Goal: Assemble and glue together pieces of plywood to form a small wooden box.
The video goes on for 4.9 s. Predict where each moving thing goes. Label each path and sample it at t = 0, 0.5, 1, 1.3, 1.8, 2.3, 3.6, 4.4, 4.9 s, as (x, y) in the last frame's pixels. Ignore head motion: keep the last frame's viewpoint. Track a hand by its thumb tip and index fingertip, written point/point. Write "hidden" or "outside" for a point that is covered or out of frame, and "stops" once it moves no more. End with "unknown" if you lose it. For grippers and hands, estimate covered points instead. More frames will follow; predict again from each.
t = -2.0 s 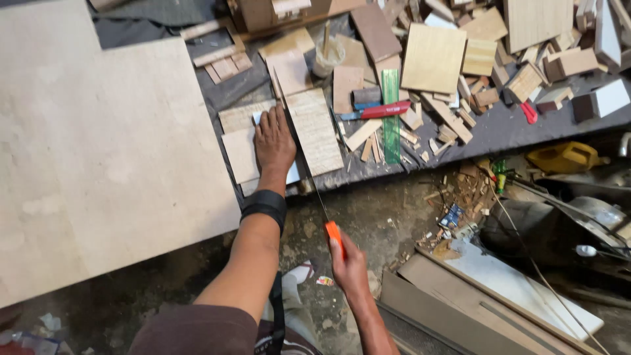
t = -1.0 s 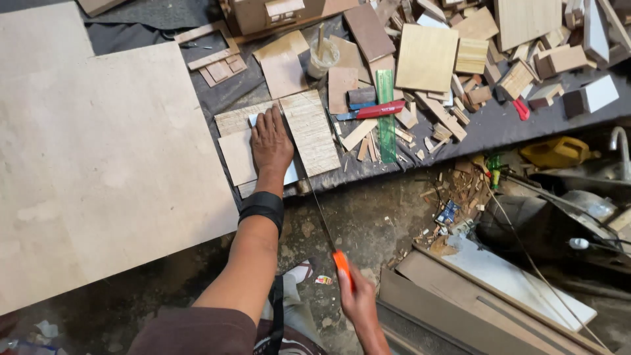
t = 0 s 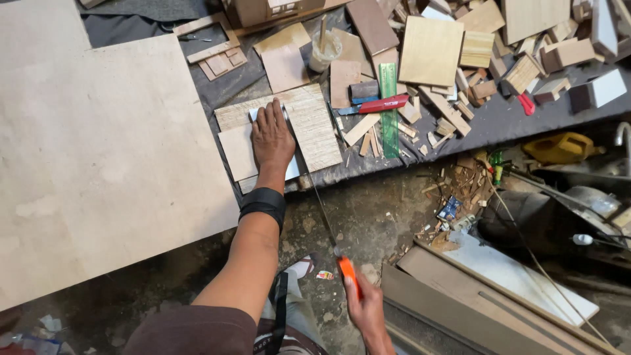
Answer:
hand saw with orange handle: (322, 212) (315, 187) (308, 166) (322, 211) (318, 198) (310, 175) (313, 190) (318, 209) (318, 209)
right hand: (346, 271)/(347, 259) (339, 252)/(341, 241) (331, 229)/(334, 219) (347, 274)/(349, 260) (343, 263)/(345, 248) (334, 240)/(337, 227) (337, 254)/(339, 243) (341, 274)/(343, 259) (341, 273)/(342, 261)

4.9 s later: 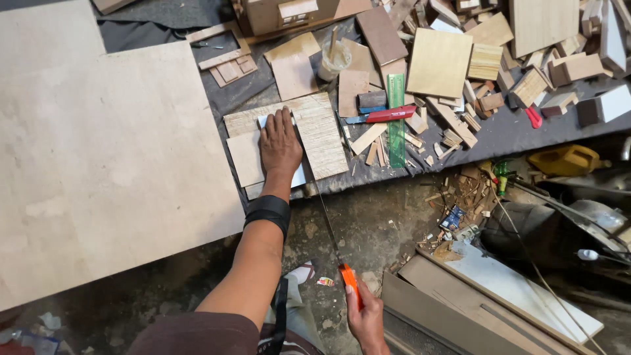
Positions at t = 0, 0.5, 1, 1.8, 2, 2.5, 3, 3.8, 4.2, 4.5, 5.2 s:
hand saw with orange handle: (326, 218) (328, 226) (324, 218) (321, 192) (328, 223) (326, 217) (328, 212) (330, 217) (322, 204) (314, 178) (325, 214)
right hand: (348, 283)/(350, 271) (349, 292)/(352, 278) (345, 287)/(349, 274) (344, 260)/(346, 247) (351, 291)/(353, 278) (351, 286)/(352, 273) (353, 276)/(355, 263) (354, 279)/(355, 266) (346, 270)/(347, 259) (334, 239)/(336, 227) (349, 274)/(351, 261)

